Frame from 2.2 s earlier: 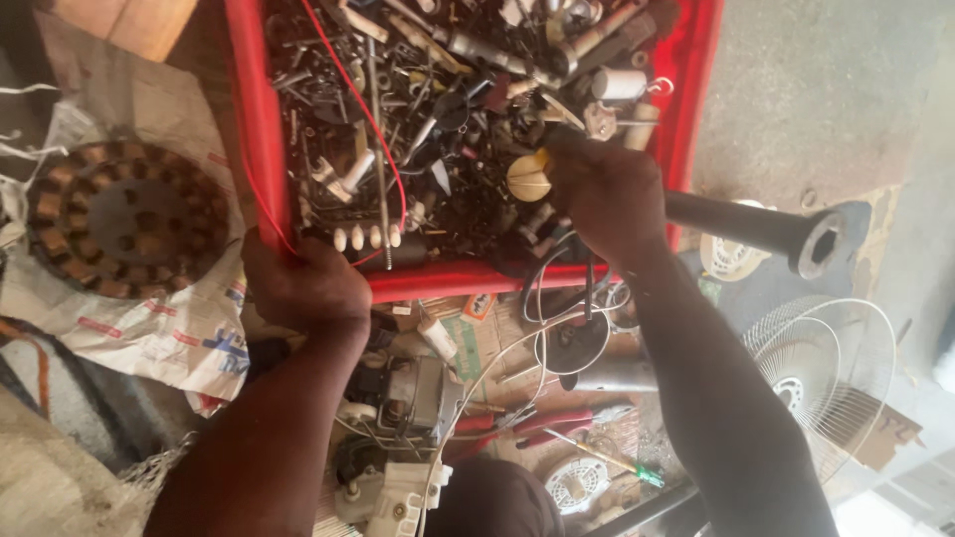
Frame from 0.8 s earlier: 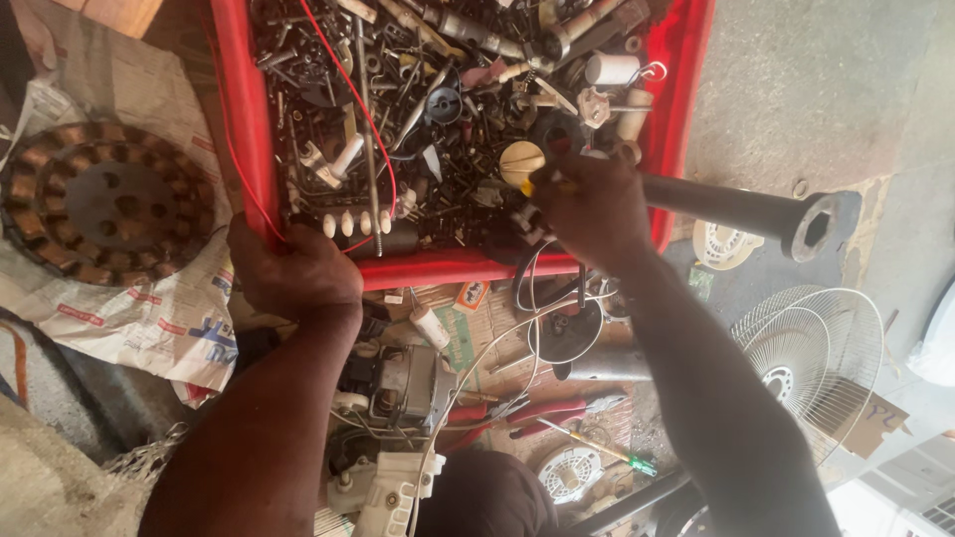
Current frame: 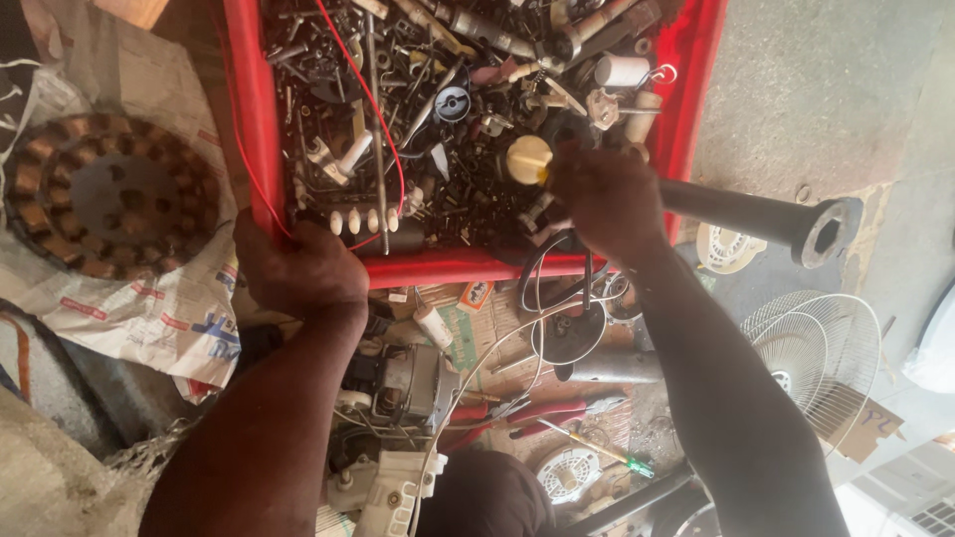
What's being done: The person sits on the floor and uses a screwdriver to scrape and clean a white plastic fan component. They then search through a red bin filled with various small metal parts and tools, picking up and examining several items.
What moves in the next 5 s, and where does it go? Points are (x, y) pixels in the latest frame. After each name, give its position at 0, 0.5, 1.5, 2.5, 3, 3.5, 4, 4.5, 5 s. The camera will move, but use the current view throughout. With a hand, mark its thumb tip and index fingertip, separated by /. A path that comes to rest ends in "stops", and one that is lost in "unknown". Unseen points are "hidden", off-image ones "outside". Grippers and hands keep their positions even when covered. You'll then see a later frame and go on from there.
yellow-handled screwdriver: (542, 175) (590, 121) (390, 229) (554, 198) (515, 198) (522, 192) (610, 191) (652, 286) (598, 226)
red wire: (378, 119) (378, 119) (423, 133) (423, 209) stops
left hand: (292, 224)/(260, 203) (289, 225)/(265, 204) (274, 205)/(273, 200) (273, 197)/(289, 207) (276, 198)/(288, 205) (276, 197)/(290, 204) (275, 197)/(289, 204) (274, 198)/(282, 201) (276, 198)/(282, 200)
right hand: (553, 170)/(547, 174) (620, 127)/(593, 115) (371, 219)/(357, 179) (520, 198)/(539, 187) (508, 191)/(508, 181) (522, 182)/(506, 161) (572, 182)/(568, 187) (609, 291)/(602, 300) (560, 229)/(582, 224)

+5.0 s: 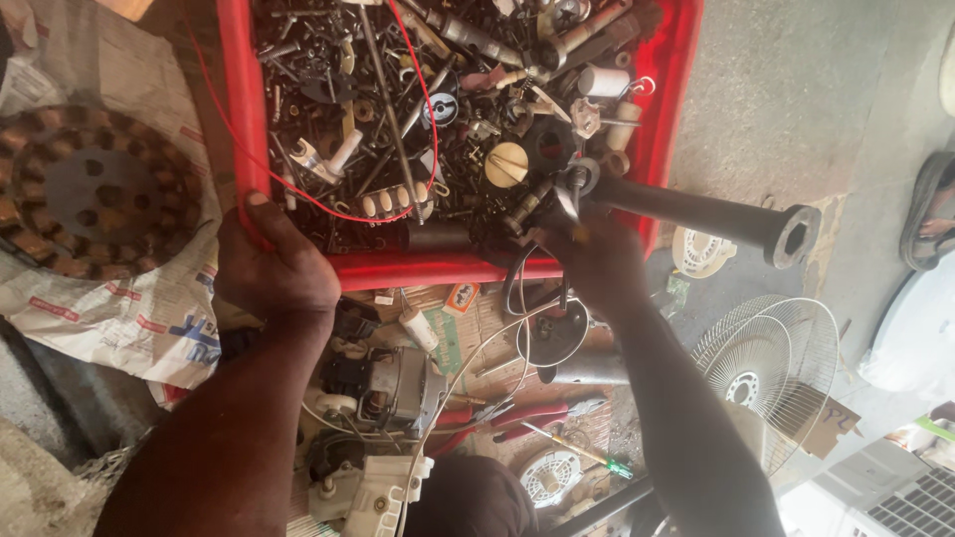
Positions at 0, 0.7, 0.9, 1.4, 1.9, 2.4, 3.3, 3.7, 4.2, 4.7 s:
yellow-handled screwdriver: (579, 230) (510, 195) (565, 194) (602, 329) (569, 333) (432, 207) (449, 211) (547, 163) (659, 108) (419, 48)
red plastic parts bin: (457, 109) (465, 108) (465, 108) (464, 111) (411, 111) (481, 99) (489, 101) (482, 108) (482, 109) (488, 98)
red wire: (409, 210) (409, 210) (409, 210) (409, 210) (409, 210) (420, 202) (430, 206) (520, 184) (497, 143) (497, 143)
round cream knob: (506, 164) (506, 164) (506, 164) (506, 164) (506, 164) (506, 164) (514, 158) (521, 163) (529, 170) (529, 170)
left hand: (257, 197)/(262, 200) (260, 197)/(273, 202) (261, 196)/(275, 202) (259, 198)/(270, 206) (244, 178)/(251, 179) (274, 200)/(275, 195) (277, 205)/(283, 200) (275, 204)/(276, 198) (274, 204)/(283, 200) (276, 207)/(284, 204)
right hand: (543, 233)/(563, 228) (489, 188)/(499, 181) (534, 194)/(541, 192) (577, 343)/(575, 325) (568, 333)/(563, 319) (418, 235)/(425, 211) (467, 208)/(440, 190) (527, 164)/(513, 145) (626, 126)/(623, 63) (355, 78)/outside

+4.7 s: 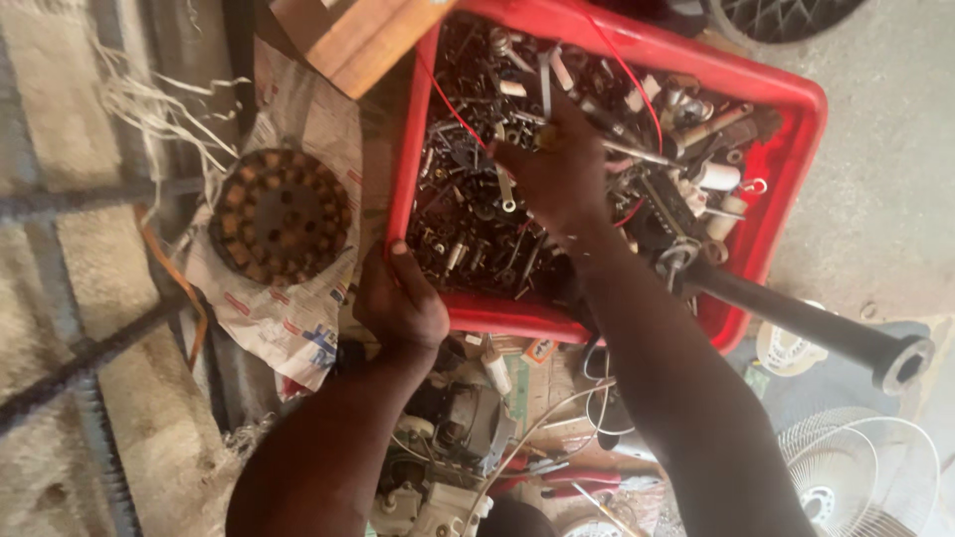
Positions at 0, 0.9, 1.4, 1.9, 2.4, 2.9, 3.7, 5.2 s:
yellow-handled screwdriver: (548, 131) (522, 281) (459, 165) (472, 273) (580, 311) (521, 348) (604, 274) (496, 155)
red wire: (618, 222) (618, 222) (603, 167) (534, 203) (544, 247) (532, 263) stops
left hand: (398, 246)/(401, 242) (403, 245)/(400, 234) (398, 244)/(403, 238) (401, 244)/(396, 235) (402, 242)/(404, 241) (396, 236)/(398, 237) (356, 245)/(365, 266) (353, 258)/(375, 275)
right hand: (487, 149)/(518, 76) (490, 297)/(483, 254) (475, 172)/(446, 97) (457, 286)/(446, 219) (576, 313)/(557, 246) (516, 337)/(512, 280) (573, 279)/(582, 239) (510, 159)/(500, 145)

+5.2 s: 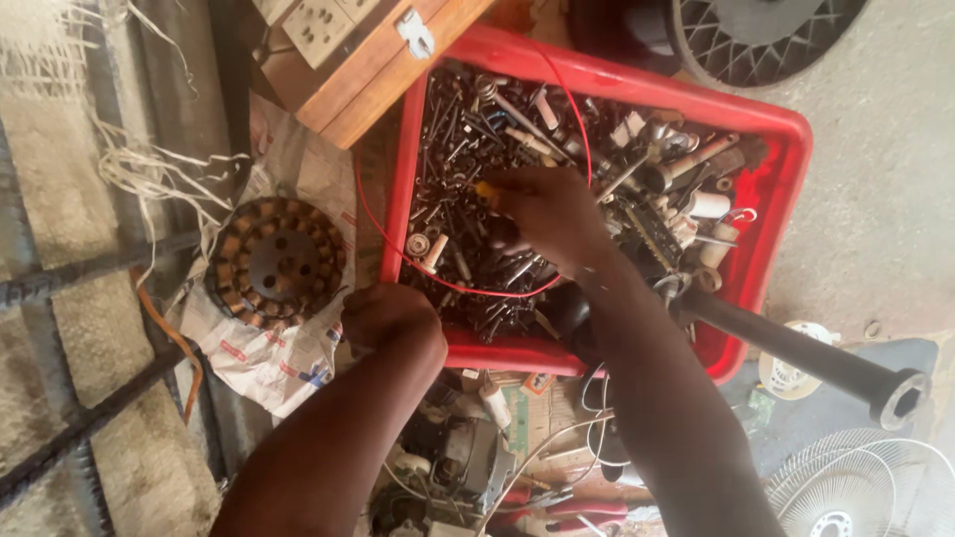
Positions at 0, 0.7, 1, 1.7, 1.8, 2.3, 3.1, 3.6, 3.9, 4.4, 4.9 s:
yellow-handled screwdriver: (485, 189) (474, 184) (511, 164) (503, 196) (509, 230) (539, 237) (508, 188) (511, 202) (515, 198) (533, 207) (538, 255)
left hand: (349, 292)/(371, 306) (340, 294)/(370, 302) (342, 294)/(369, 304) (348, 296)/(375, 306) (349, 296)/(376, 307) (350, 299)/(381, 308) (357, 300)/(387, 309) stops
right hand: (499, 193)/(489, 179) (493, 189)/(481, 171) (524, 176)/(516, 157) (516, 205)/(504, 189) (529, 227)/(514, 216) (553, 238)/(540, 221) (518, 185)/(519, 182) (519, 200)/(519, 197) (525, 200)/(526, 197) (542, 211)/(544, 206) (546, 252)/(543, 262)

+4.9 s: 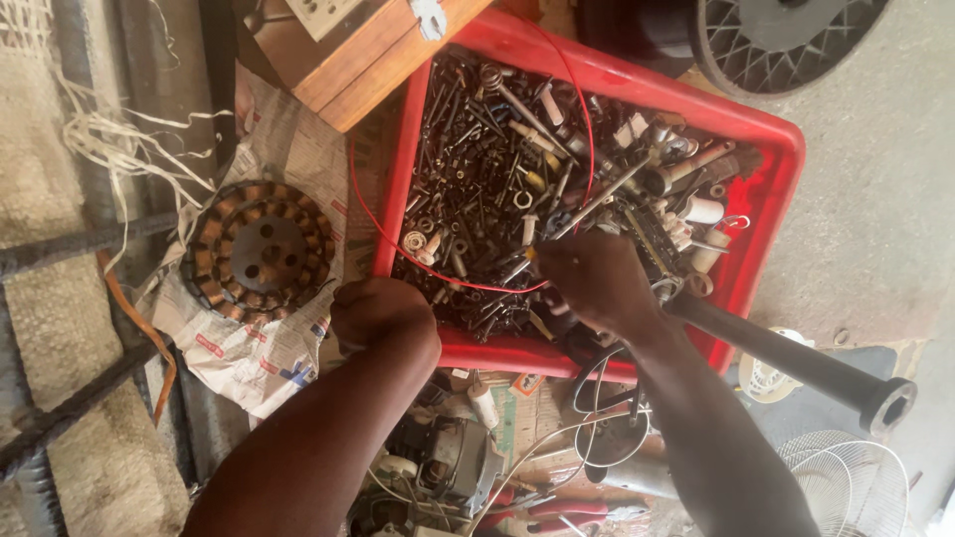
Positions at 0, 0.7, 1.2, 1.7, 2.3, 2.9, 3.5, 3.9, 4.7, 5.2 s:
yellow-handled screwdriver: (531, 254) (495, 270) (506, 220) (497, 209) (455, 259) (507, 180) (518, 141) (511, 157) (535, 227) (489, 197)
right hand: (540, 251)/(536, 261) (504, 280)/(496, 270) (515, 229)/(509, 219) (509, 227)/(501, 210) (474, 253)/(453, 239) (527, 205)/(520, 183) (534, 159)/(529, 135) (529, 171)/(519, 154) (557, 232)/(541, 221) (509, 215)/(501, 193)

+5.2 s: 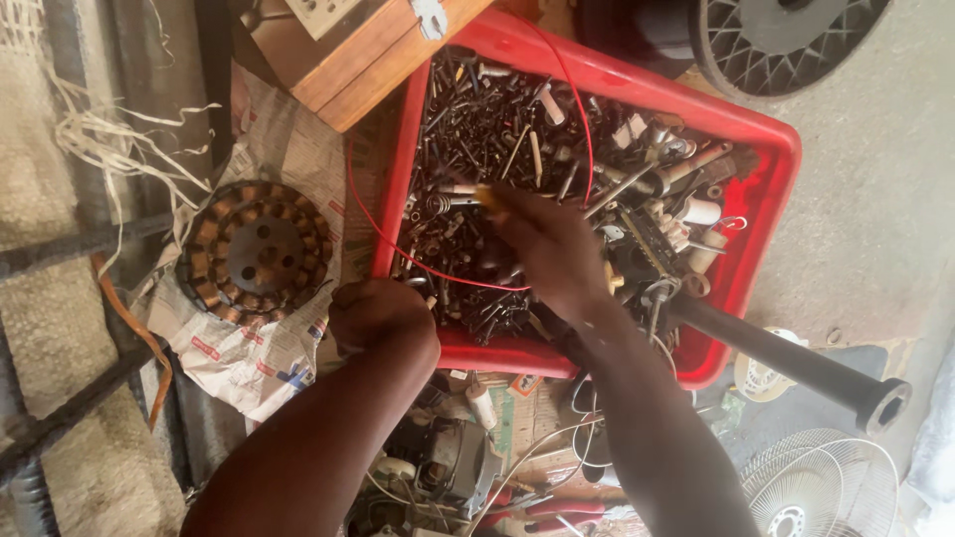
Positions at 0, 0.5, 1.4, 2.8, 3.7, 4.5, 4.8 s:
yellow-handled screwdriver: (486, 197) (538, 216) (608, 231) (584, 160) (553, 208) (617, 177) (646, 176)
right hand: (507, 215)/(499, 193) (556, 234)/(545, 215) (622, 231)/(615, 251) (578, 163)/(572, 150) (553, 230)/(547, 206) (619, 194)/(618, 169) (645, 196)/(643, 175)

